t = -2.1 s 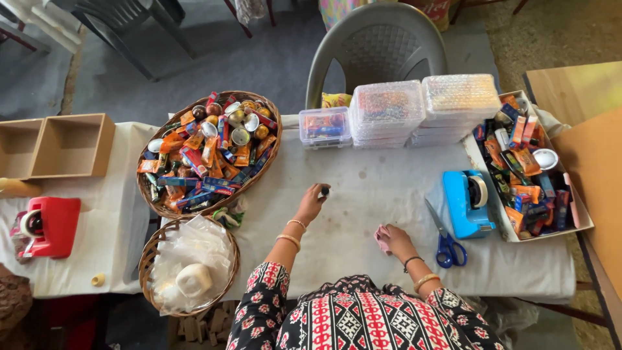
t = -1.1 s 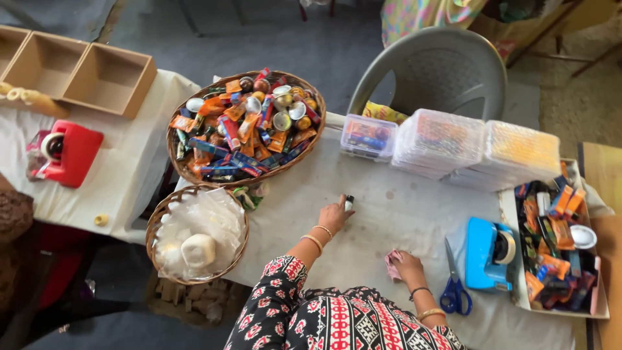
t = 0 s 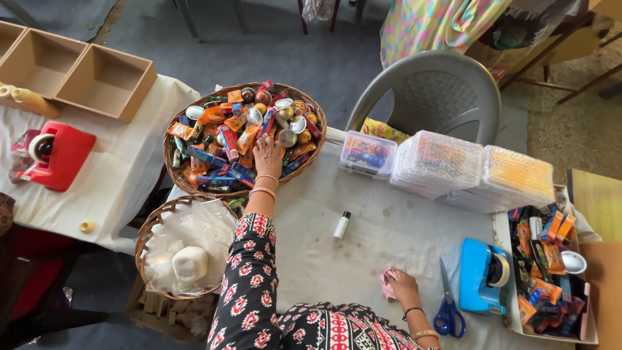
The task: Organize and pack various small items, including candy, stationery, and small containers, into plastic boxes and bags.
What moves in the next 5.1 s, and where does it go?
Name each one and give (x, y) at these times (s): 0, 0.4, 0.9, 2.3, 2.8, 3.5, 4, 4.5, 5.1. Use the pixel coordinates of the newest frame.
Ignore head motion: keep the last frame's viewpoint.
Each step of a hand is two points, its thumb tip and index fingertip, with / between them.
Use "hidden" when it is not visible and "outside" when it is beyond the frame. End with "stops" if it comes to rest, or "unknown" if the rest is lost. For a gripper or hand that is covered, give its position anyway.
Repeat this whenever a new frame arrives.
small dark green bottle: hidden hidden (266, 174) (355, 244) (369, 271) (363, 256) (351, 228) (357, 229) (356, 229)
pink cloth: (388, 283) (386, 282) (388, 282) (390, 264) (378, 260) (367, 284) (358, 247) (367, 254) (395, 262)
left hand: (277, 151)/(277, 144) (273, 149)/(272, 146) (260, 180)/(256, 176) (339, 259)/(346, 252) (369, 285)/(373, 281) (354, 270)/(352, 270) (316, 293)/(315, 268) (319, 290)/(317, 265) (322, 262)/(318, 257)
right hand: (386, 274)/(391, 275) (385, 274)/(390, 271) (387, 273)/(392, 273) (391, 269)/(390, 261) (381, 243)/(380, 240) (362, 271)/(360, 261) (351, 236)/(361, 232) (357, 239)/(364, 250) (393, 270)/(400, 259)

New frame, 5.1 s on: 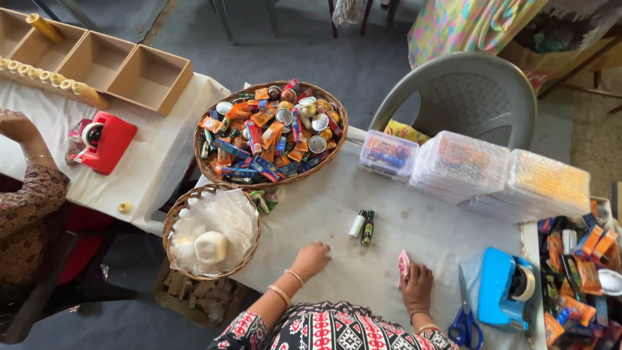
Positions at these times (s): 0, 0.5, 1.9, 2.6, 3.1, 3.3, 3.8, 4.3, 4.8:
red and blue mini toothpaste box: hidden hidden hidden (326, 230) (341, 289) (358, 282) (353, 255) stops
pink cloth: (403, 264) (402, 264) (402, 264) (401, 267) (347, 277) (381, 277) (356, 277) (361, 286) (354, 299)
left hand: (329, 259)/(326, 254) (312, 152)/(317, 136) (312, 163)/(304, 156) (322, 228)/(329, 221) (346, 276)/(347, 281) (355, 279)/(363, 282) (347, 259)/(351, 247) (355, 268)/(356, 252) (351, 258)/(359, 251)
right hand: (401, 272)/(409, 262) (400, 272)/(409, 260) (400, 273)/(409, 261) (404, 268)/(408, 259) (343, 284)/(343, 270) (382, 267)/(376, 272) (344, 275)/(349, 261) (354, 276)/(356, 282) (353, 276)/(354, 272)

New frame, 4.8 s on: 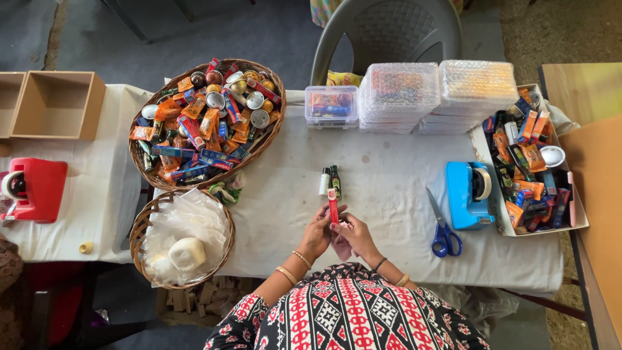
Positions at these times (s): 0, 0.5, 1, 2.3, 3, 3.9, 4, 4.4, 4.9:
red and blue mini toothpaste box: (333, 207) (358, 188) (347, 181) stops
pink cloth: (341, 245) (364, 221) (357, 216) (377, 224) (375, 219) stops
left hand: (328, 211)/(334, 202) (319, 226)/(321, 220) (315, 241)/(318, 232) (248, 173)/(246, 169) (245, 168)/(242, 163) (247, 141)/(246, 137) (247, 141)/(247, 140) (252, 145)/(254, 141) (247, 138)/(247, 132)
right hand: (334, 225)/(335, 222) (353, 201)/(365, 198) (343, 196)/(353, 189) (371, 233)/(376, 209) stops

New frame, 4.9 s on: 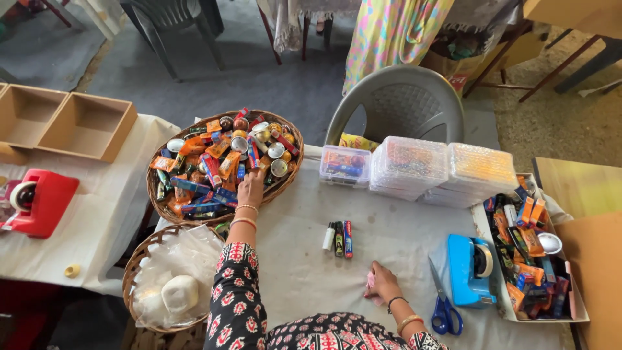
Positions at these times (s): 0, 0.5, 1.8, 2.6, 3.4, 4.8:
small orange sachet: hidden hidden (274, 219) (346, 302) (369, 275) (357, 243)
pink cloth: (370, 284) (369, 285) (367, 285) (360, 309) (378, 296) (444, 276)
left hand: (260, 181)/(261, 176) (256, 179)/(257, 174) (262, 216)/(260, 217) (347, 291)/(345, 289) (338, 282)/(339, 280) (321, 300)/(318, 293)
right hand: (365, 297)/(374, 272) (364, 297)/(372, 272) (360, 297)/(370, 273) (348, 312)/(348, 299) (372, 286)/(376, 282) (440, 281)/(446, 267)

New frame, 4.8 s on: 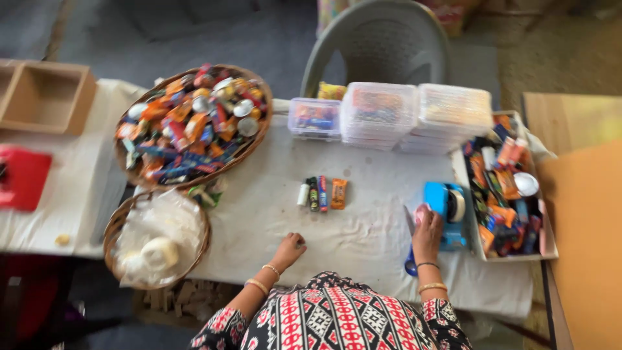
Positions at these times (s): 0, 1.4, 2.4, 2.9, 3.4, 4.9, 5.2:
pink cloth: (421, 215) hidden (414, 226) stops
clear plastic bag: hidden (154, 229) (186, 194) (276, 210) (308, 209) (311, 227) (307, 229)
left hand: (305, 247)/(303, 241) (173, 247)/(136, 239) (169, 250)/(133, 240) (265, 214)/(268, 210) (302, 224)/(295, 228) (307, 243)/(297, 243) (288, 221)/(291, 223)
right hand: (417, 220)/(423, 206) (176, 236)/(170, 236) (210, 185)/(209, 180) (301, 220)/(303, 208) (324, 221)/(331, 202) (318, 243)/(322, 231) (329, 231)/(325, 228)

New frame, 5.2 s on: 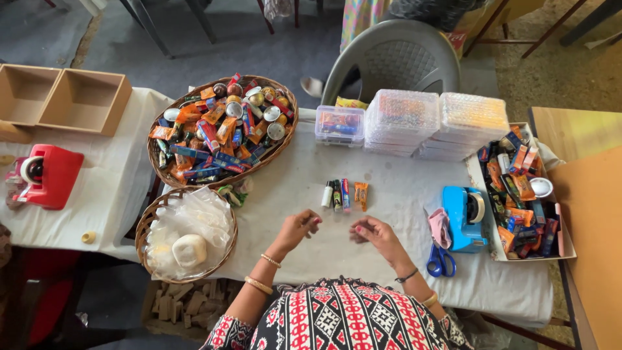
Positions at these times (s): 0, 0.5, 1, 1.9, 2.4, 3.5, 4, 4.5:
red and blue mini toothpaste box: (346, 195) (346, 195) (346, 195) (346, 195) (346, 195) (375, 205) (363, 230) (358, 227)
clear plastic bag: (336, 227) (329, 235) (328, 230) (322, 228) (323, 228) (321, 224) (322, 224) (318, 219)
left hand: (317, 219)/(319, 222) (320, 211)/(323, 215) (313, 206)/(320, 207) (324, 263)/(334, 221) (307, 252)/(307, 216) (304, 243)/(303, 222) stops
right hand: (359, 229)/(353, 226) (354, 234)/(326, 237) (363, 223)/(318, 232) (346, 227)/(324, 232) (348, 227)/(342, 230) (379, 200)/(388, 187) (368, 227)/(380, 222) (368, 224)/(376, 221)

